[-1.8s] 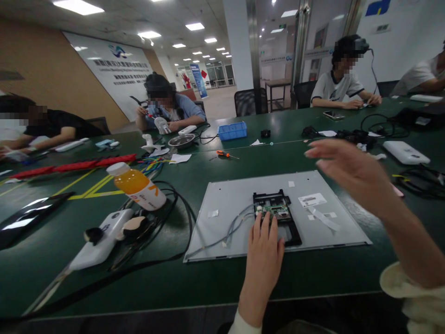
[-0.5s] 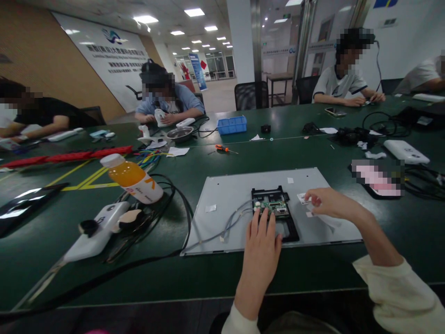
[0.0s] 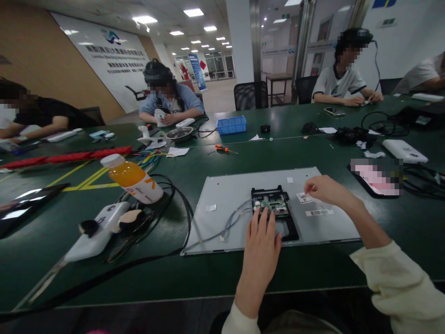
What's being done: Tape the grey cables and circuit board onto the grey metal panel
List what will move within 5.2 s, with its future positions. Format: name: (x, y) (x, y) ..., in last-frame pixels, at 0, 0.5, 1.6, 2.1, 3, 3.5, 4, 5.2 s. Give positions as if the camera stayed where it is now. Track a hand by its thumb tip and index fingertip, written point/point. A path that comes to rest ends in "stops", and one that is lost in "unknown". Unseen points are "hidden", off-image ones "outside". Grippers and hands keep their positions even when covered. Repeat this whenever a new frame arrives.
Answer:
short white tape piece: (211, 208) (211, 208) (211, 208) (212, 207) (241, 211) (244, 211) (247, 211) hidden
long white tape strip: (307, 195) (314, 202) stops
left hand: (276, 234)/(276, 214) (276, 234)/(275, 214) (276, 235)/(277, 215) (209, 205)/(214, 196) (241, 214)/(245, 214) (248, 215)/(253, 216) (246, 215)/(251, 209) (248, 218)/(253, 222)
right hand: (311, 193)/(307, 196) (292, 180)/(290, 173) (287, 183)/(282, 182) (287, 187)/(283, 188) (288, 188)/(284, 188) (288, 188)/(284, 189) (288, 185)/(283, 185) (282, 187)/(276, 186)

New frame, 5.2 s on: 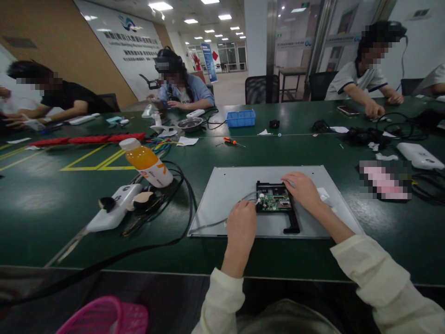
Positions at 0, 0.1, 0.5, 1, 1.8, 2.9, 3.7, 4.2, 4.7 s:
long white tape strip: (323, 194) (323, 194) (323, 194) (323, 194) (323, 194) (323, 199) (299, 218) (300, 219) (296, 216)
left hand: (251, 208)/(255, 212) (252, 209)/(256, 212) (252, 211)/(256, 210) (251, 212)/(255, 203) (287, 228)/(290, 209) (286, 232)/(290, 212) (276, 227)/(280, 210) (301, 240)/(302, 221) (298, 243)/(301, 220)
right hand: (286, 181)/(280, 181) (285, 182)/(280, 181) (284, 181)/(279, 180) (283, 180)/(277, 180) (279, 185)/(274, 185) (328, 205)/(326, 200) (312, 217)/(305, 220) (307, 217)/(303, 223) (302, 237)/(295, 218)

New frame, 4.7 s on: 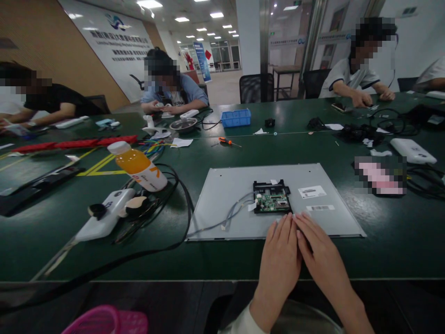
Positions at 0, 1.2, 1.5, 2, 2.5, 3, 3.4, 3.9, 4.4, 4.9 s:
long white tape strip: (294, 216) (288, 215) (289, 218) (298, 215) (315, 204) (319, 207) stops
left hand: (297, 243)/(299, 221) (289, 245)/(294, 221) (290, 246)/(294, 221) (294, 245)/(294, 221) (296, 247)/(296, 220) (251, 214)/(255, 202) (248, 213)/(255, 205) (249, 211)/(255, 206) (251, 211)/(256, 206) (227, 197)/(233, 193)
right hand: (300, 237)/(293, 218) (296, 241)/(290, 220) (298, 241)/(292, 221) (305, 223)/(300, 210) (329, 206)/(324, 203) (330, 211)/(329, 204) stops

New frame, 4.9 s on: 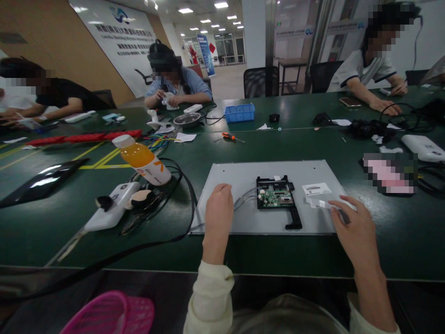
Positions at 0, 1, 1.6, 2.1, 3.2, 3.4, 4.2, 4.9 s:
small white tape piece: (277, 177) (277, 177) (278, 179) (296, 169) (302, 177) stops
left hand: (229, 192)/(235, 189) (291, 223)/(292, 203) (290, 224)/(292, 203) (291, 224)/(292, 202) (291, 225)/(292, 204) stops
right hand: (333, 210)/(330, 203) (320, 206)/(314, 195) (281, 181)/(277, 181) (298, 173)/(293, 172) (314, 180)/(309, 175) (310, 181)/(305, 176) (304, 182)/(301, 177) (303, 181)/(301, 179)

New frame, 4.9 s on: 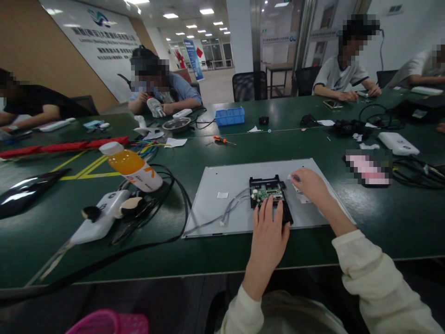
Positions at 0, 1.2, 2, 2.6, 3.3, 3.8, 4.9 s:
small white tape piece: (291, 176) (292, 176) (291, 175) (287, 173) (268, 176) stops
left hand: (285, 223)/(283, 201) (285, 223)/(284, 202) (283, 222)/(283, 200) (281, 223)/(283, 200) (281, 224)/(282, 200) (279, 225)/(282, 201) (237, 205)/(230, 195)
right hand: (293, 179)/(292, 178) (294, 176)/(292, 177) (294, 176)/(290, 177) (290, 177)/(285, 178) (275, 178)/(271, 180) (282, 181)/(276, 176) (302, 213)/(301, 200)

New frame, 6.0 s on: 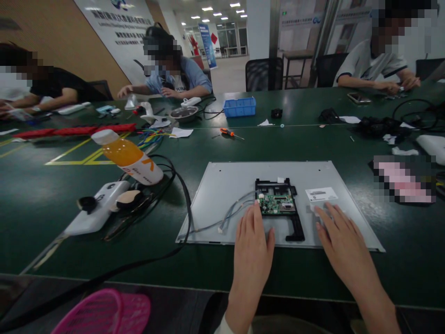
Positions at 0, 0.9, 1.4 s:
long white tape strip: (315, 210) (314, 209) (305, 225)
left hand: (268, 229)/(260, 205) (270, 232)/(260, 205) (278, 240)/(275, 212)

